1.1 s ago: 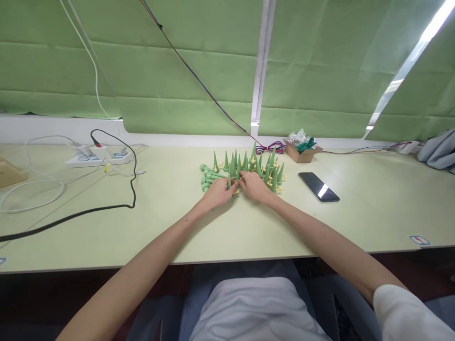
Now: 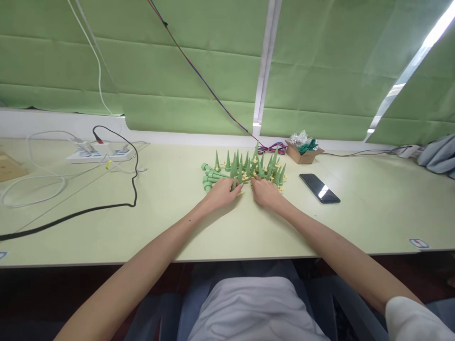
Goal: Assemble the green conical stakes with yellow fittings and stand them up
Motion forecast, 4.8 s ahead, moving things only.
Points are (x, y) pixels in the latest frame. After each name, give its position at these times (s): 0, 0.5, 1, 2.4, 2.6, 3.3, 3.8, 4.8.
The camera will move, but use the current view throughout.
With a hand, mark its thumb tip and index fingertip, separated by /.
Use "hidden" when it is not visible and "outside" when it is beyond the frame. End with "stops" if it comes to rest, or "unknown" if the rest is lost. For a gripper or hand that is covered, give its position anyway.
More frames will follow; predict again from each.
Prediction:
right hand: (256, 187)/(253, 185) (253, 186)/(252, 184) (251, 192)/(251, 191) (245, 186)/(255, 178) stops

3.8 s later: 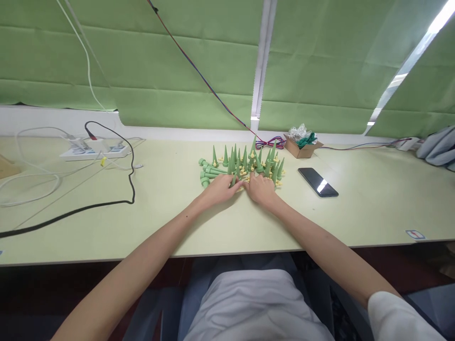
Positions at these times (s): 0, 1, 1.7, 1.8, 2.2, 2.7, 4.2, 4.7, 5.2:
right hand: (243, 182)/(254, 176) (244, 181)/(257, 174) (244, 182)/(251, 179) (245, 183)/(249, 180) (255, 181)/(256, 178) (257, 183)/(255, 184) (247, 180)/(252, 183) stops

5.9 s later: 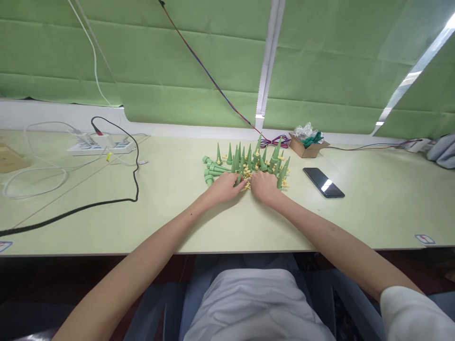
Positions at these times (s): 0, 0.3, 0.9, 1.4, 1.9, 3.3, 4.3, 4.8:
left hand: (247, 180)/(240, 189) (247, 180)/(240, 189) (247, 180)/(240, 189) (251, 182)/(244, 189) (252, 187)/(247, 189) (245, 186)/(240, 187) (244, 185)/(244, 183) (246, 182)/(252, 181)
right hand: (254, 181)/(255, 185) (254, 184)/(254, 187) (263, 189)/(261, 186) (271, 187)/(263, 182) (270, 186)/(263, 184) (249, 181)/(246, 181) (251, 175)/(250, 177) (253, 173)/(249, 174)

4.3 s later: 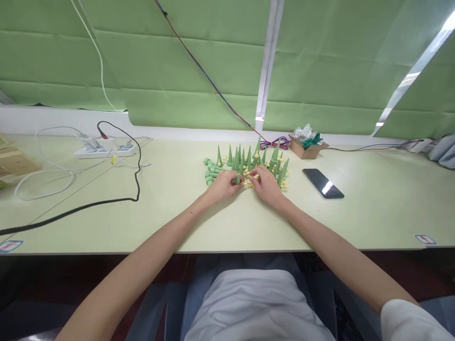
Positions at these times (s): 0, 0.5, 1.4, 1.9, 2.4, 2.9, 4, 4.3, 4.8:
small yellow fitting: (247, 176) (249, 175) (252, 173) (251, 173) (250, 176) (249, 176) (248, 183) stops

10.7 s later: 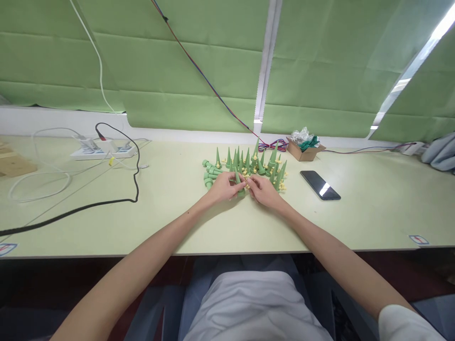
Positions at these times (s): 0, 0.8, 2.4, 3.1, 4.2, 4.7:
green conical stake: (238, 179) (240, 180) (242, 182) (233, 167) (234, 140) (237, 143)
small yellow fitting: (246, 184) (248, 184) (248, 185) (242, 168) (237, 148) (240, 151)
left hand: (250, 184)/(245, 187) (250, 185)/(247, 188) (249, 185)/(247, 190) (240, 168)/(237, 170) (239, 143)/(236, 144) (242, 148)/(237, 150)
right hand: (247, 179)/(250, 190) (249, 178)/(252, 190) (245, 177)/(257, 189) (243, 178)/(253, 193) (237, 190)/(249, 199) (236, 191)/(247, 202)

